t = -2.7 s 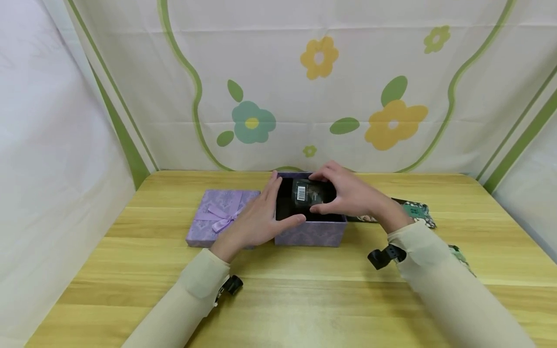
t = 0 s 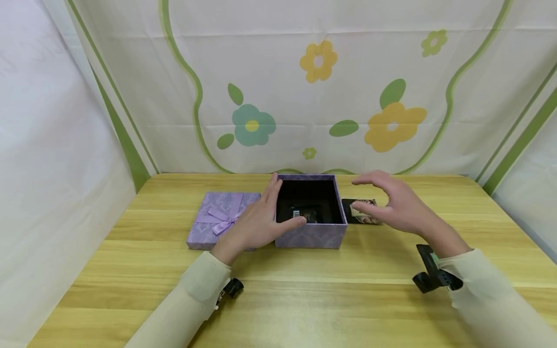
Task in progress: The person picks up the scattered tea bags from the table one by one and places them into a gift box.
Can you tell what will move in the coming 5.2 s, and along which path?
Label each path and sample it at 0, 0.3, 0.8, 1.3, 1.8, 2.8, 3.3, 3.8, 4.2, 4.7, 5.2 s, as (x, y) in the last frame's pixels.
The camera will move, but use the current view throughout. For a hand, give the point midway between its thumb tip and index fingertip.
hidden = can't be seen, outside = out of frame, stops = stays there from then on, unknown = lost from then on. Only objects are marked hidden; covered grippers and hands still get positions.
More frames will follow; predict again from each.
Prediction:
tea bag with green label: (432, 259) (432, 259) (432, 259) (432, 259) (432, 259) (446, 258) (445, 257) (446, 258) (445, 255) (435, 241) (419, 222)
right hand: (354, 195) (377, 202) (413, 215) (428, 227) (438, 243) (440, 257) (443, 258) (444, 259) (445, 258) (435, 242) (418, 223)

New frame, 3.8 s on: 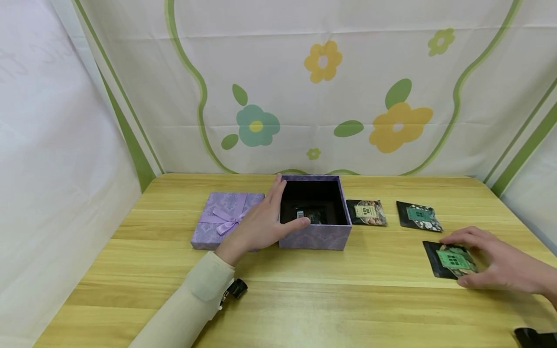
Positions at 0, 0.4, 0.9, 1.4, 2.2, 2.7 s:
tea bag with green label: (453, 261) (452, 258) (441, 244) (425, 224) (391, 199) (370, 190)
right hand: (451, 262) (451, 260) (441, 244) (424, 225) (391, 200) (370, 193)

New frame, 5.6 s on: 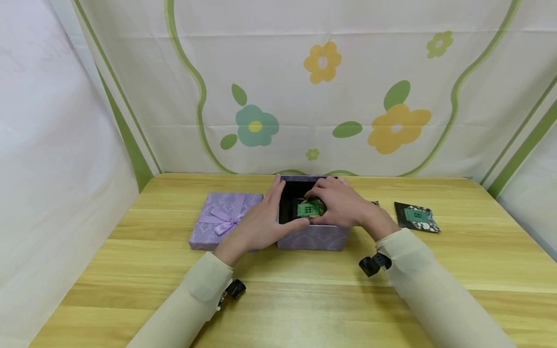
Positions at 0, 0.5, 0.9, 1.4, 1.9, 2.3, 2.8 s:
right hand: (309, 211) (306, 203) (323, 196) (355, 193) (363, 197) (362, 203) (361, 209)

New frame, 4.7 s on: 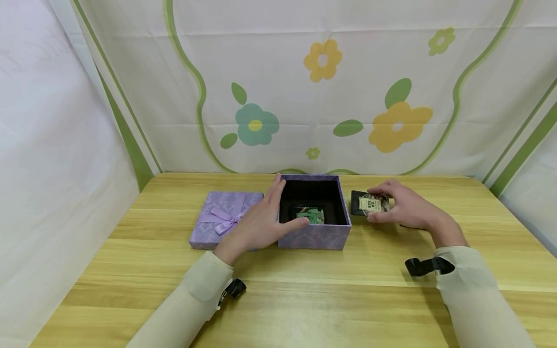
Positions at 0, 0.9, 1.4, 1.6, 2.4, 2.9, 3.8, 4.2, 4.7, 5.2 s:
tea bag with cream label: (371, 204) (370, 192) (364, 189) (357, 190) (333, 197) (319, 200) (317, 204) (313, 207) (309, 215) (309, 215)
right hand: (369, 205) (369, 193) (363, 190) (356, 191) (332, 196) (319, 199) (315, 202) (310, 206) (311, 208) (320, 196)

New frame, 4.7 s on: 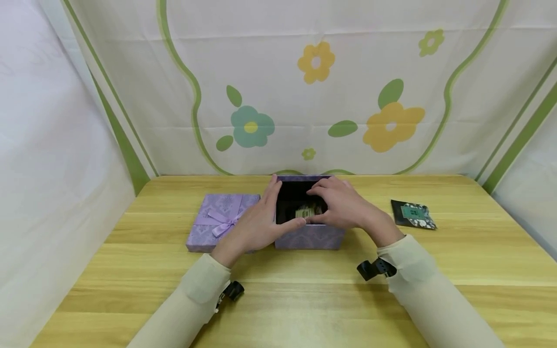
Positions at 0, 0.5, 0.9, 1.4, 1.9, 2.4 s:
right hand: (308, 208) (316, 196) (337, 192) (371, 189) (394, 191) (407, 203)

